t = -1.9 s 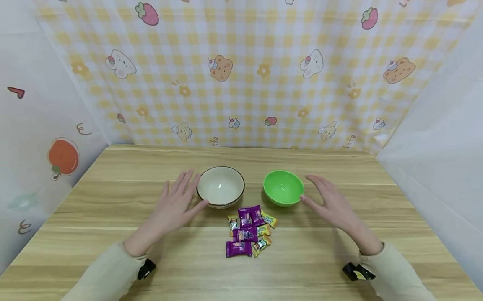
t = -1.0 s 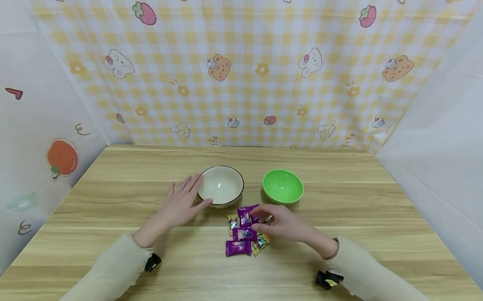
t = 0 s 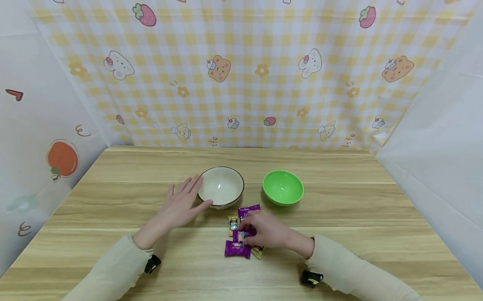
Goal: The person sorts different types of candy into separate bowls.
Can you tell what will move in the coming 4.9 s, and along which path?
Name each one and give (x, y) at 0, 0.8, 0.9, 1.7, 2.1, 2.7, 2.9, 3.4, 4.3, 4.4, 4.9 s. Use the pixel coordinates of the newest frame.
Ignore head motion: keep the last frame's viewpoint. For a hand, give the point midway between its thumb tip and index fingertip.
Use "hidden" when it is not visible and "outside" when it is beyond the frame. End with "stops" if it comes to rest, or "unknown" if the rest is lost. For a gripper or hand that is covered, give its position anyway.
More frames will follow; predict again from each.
purple wrapped candy: (242, 237) (244, 231) (245, 228) (246, 202) (243, 193) (236, 187) (234, 184) (218, 190) stops
right hand: (238, 239) (240, 232) (241, 229) (243, 203) (240, 193) (232, 184) (229, 181) (229, 180) (232, 225) (232, 232) (231, 250)

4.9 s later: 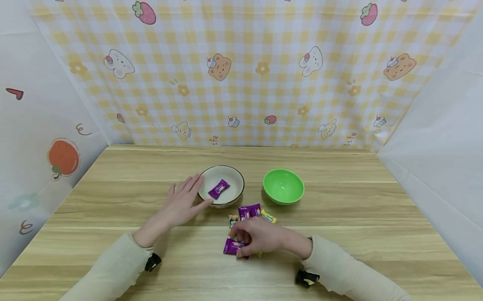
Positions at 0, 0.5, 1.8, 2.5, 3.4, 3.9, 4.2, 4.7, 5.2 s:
purple wrapped candy: (236, 248) (238, 248) (240, 235) (246, 208) (240, 181) (234, 175) (229, 178) (226, 193) (226, 193)
right hand: (231, 249) (232, 252) (238, 237) (243, 209) (237, 181) (230, 175) (228, 176) (231, 178) (240, 202)

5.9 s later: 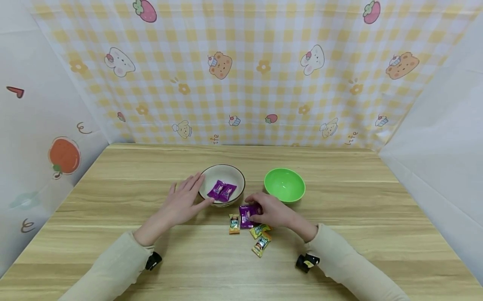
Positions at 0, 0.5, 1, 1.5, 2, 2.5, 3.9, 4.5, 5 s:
purple wrapped candy: (256, 212) (255, 213) (255, 215) (256, 217) (258, 211) (259, 196) (232, 177) (223, 189) (223, 189)
right hand: (244, 211) (245, 215) (245, 220) (244, 217) (247, 205) (249, 189) (227, 165) (230, 173) (239, 203)

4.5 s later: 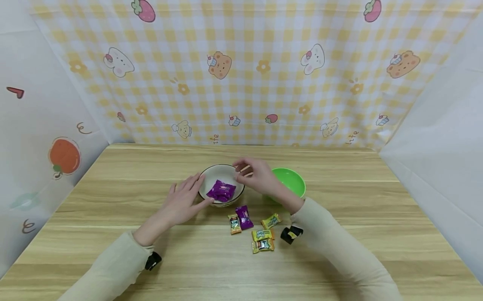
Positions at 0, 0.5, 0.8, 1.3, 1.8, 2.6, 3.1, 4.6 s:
purple wrapped candy: (244, 217) (244, 217) (244, 217) (244, 218) (243, 217) (238, 217) (234, 217) (236, 212)
right hand: (230, 173) (239, 203) (242, 211) (241, 212) (239, 216) (241, 221) (234, 219) (240, 213)

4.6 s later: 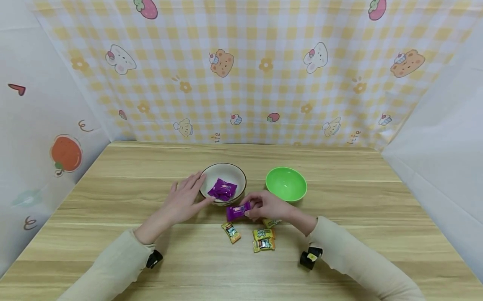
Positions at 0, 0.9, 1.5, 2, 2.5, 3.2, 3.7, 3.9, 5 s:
purple wrapped candy: (238, 212) (242, 181) (227, 174) (217, 184) stops
right hand: (241, 212) (246, 182) (231, 176) (242, 172) (269, 175) (285, 184) (287, 185) unknown

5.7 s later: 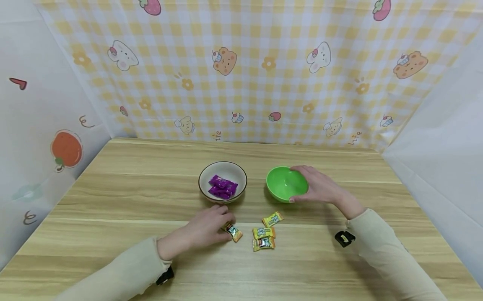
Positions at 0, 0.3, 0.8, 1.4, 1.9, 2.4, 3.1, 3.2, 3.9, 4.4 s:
yellow wrapped candy: (232, 231) (233, 232) (235, 232) (245, 226) (252, 206) (256, 188) (270, 174) (273, 173) (282, 191) (282, 191)
left hand: (229, 233) (228, 235) (230, 235) (239, 227) (246, 208) (251, 188) (267, 174) (269, 173) (275, 178) (271, 188)

